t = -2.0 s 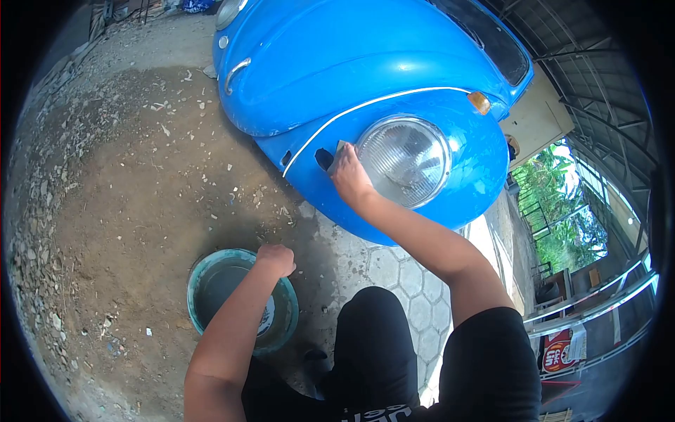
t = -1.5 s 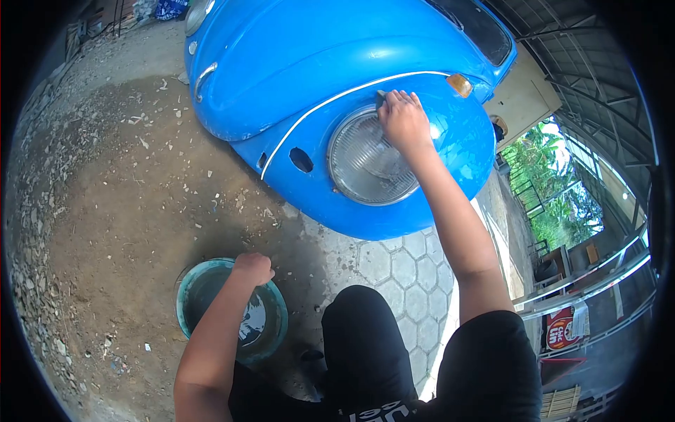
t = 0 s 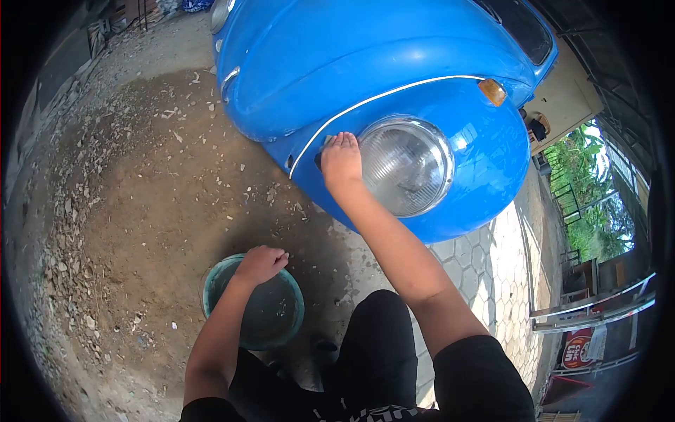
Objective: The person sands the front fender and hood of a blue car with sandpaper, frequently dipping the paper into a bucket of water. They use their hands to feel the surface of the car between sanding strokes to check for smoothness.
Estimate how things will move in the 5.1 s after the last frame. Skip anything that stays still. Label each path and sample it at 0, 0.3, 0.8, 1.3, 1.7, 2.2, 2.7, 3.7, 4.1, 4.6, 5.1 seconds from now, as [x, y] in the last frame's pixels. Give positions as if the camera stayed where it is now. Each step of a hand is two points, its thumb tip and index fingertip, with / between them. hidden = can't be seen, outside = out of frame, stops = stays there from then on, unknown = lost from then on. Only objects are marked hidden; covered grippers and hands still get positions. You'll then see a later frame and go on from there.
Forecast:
small gray piece of sandpaper: [329, 142] hidden hidden hidden [358, 191] [439, 119] hidden hidden hidden hidden hidden
left hand: [286, 258]/[279, 263] [258, 294]/[254, 299] [256, 301]/[250, 296] [261, 284]/[256, 275] [286, 247]/[296, 242] [394, 141]/[385, 117] [350, 168]/[341, 152] [317, 197]/[322, 189] [318, 201]/[324, 194] [325, 204]/[331, 198] [293, 205]/[297, 198]
right hand: [328, 152]/[337, 134] [273, 282]/[273, 283] [264, 295]/[261, 292] [267, 281]/[263, 281] [369, 202]/[355, 184] [430, 135]/[436, 113] [373, 169]/[370, 144] [363, 150]/[369, 122] [388, 177]/[386, 148] [392, 202]/[388, 177] [378, 181]/[383, 152]

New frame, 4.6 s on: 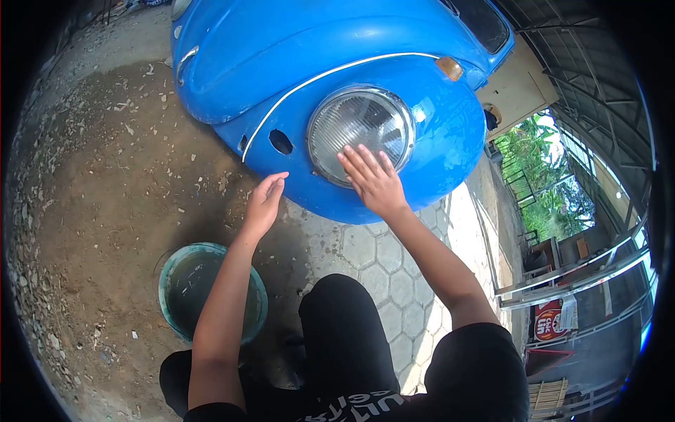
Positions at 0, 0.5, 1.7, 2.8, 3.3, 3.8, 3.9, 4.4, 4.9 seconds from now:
teal plastic bucket: [212, 294] [212, 294] [212, 294] [220, 294] [260, 277] [211, 205] [189, 203] [122, 145] [114, 131]
left hand: [283, 176]/[288, 172] [249, 181]/[252, 175] [222, 256]/[214, 258] [213, 283]/[200, 300] [227, 274]/[217, 277] [195, 194]/[187, 200] [175, 196]/[171, 211] [129, 128]/[126, 150] [113, 112]/[108, 130]
right hand: [353, 171]/[349, 145] [338, 148]/[344, 117] [219, 312]/[215, 310] [231, 307]/[225, 305] [321, 284]/[307, 289] [218, 190]/[215, 200] [188, 191]/[190, 199] [130, 189]/[133, 187] [131, 194]/[132, 193]

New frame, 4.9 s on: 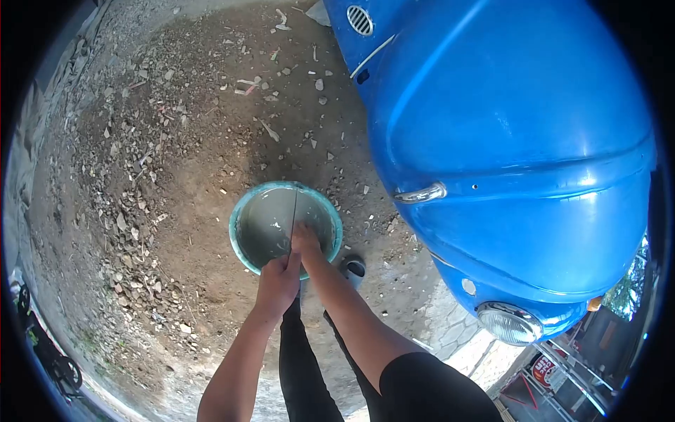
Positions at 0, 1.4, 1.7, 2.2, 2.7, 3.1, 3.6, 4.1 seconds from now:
teal plastic bucket: [286, 229] [296, 243] [296, 243] [296, 243] [296, 243] hidden hidden hidden

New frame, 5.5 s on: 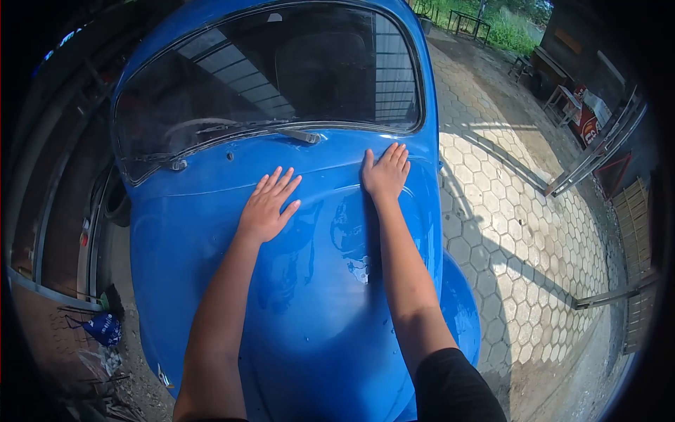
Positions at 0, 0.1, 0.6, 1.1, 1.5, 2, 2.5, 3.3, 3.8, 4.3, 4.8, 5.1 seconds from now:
small gray piece of sandpaper: hidden hidden [325, 157] [346, 149] [369, 136] [374, 144] [290, 174] [279, 167] [239, 157] [231, 149] [210, 159] [216, 150]
left hand: [298, 200]/[297, 174] [298, 202]/[295, 174] [292, 192]/[263, 164] [289, 191]/[263, 164] unknown
right hand: [371, 150]/[398, 143] [331, 165]/[357, 142] [321, 163]/[335, 139] [345, 149]/[360, 131] [368, 138]/[379, 124] [372, 145]/[385, 135] [288, 182]/[293, 159] [294, 179]/[283, 158] [233, 179]/[243, 156] [229, 164]/[234, 145] [205, 173]/[214, 155] [209, 161]/[219, 147]

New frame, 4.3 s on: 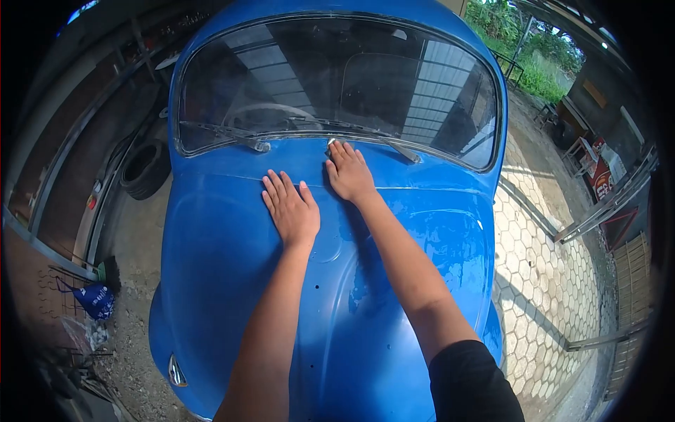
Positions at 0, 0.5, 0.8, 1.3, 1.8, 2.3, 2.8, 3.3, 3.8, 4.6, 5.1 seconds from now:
small gray piece of sandpaper: [332, 147] [307, 150] [316, 143] [300, 141] [276, 150] [257, 156] [302, 170] [335, 145] [337, 176] [385, 295] [381, 392]
left hand: [304, 183]/[280, 171] [301, 183]/[278, 173] [304, 182]/[280, 172] [288, 184]/[265, 182] [267, 194]/[247, 184] [262, 196]/[239, 185] [272, 194]/[247, 181] [274, 197]/[254, 183] unknown
right hand: [329, 161]/[333, 143] [303, 164]/[309, 147] [310, 151]/[315, 140] [298, 155]/[300, 138] [279, 163]/[278, 147] [262, 173]/[263, 158] [298, 182]/[302, 164] [324, 163]/[340, 143] [325, 209]/[335, 178] [371, 330]/[378, 295] [385, 403]/[379, 395]

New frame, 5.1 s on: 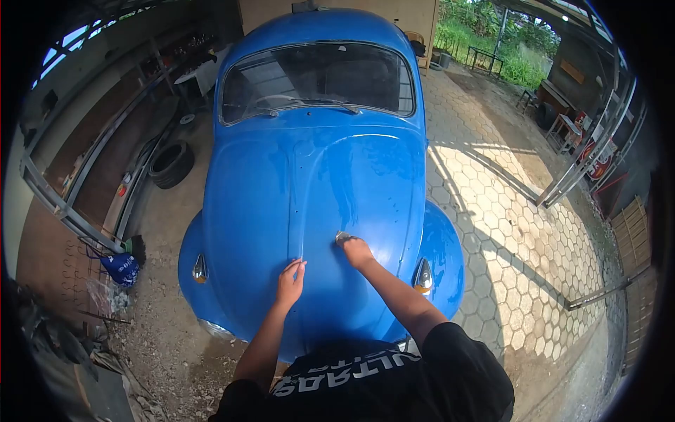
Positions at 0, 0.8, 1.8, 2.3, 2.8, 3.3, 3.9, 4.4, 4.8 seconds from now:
small gray piece of sandpaper: [343, 238] [339, 351] [300, 407] [307, 393] [309, 397] [311, 400] [311, 381] [387, 289] [392, 260]
left hand: [302, 263]/[304, 260] [328, 353]/[329, 353] outside/[306, 417] [320, 405]/[316, 402] [317, 397]/[319, 397] [319, 402]/[315, 401] [301, 383]/[300, 378] [328, 322]/[329, 315] [316, 271]/[315, 265]
right hand: [347, 249]/[343, 245] [341, 356]/[338, 348] [302, 409]/[293, 407] [314, 397]/[305, 395] [322, 393]/[319, 392] [311, 402]/[304, 399] [309, 375]/[301, 376] [395, 283]/[388, 269] [397, 256]/[398, 245]

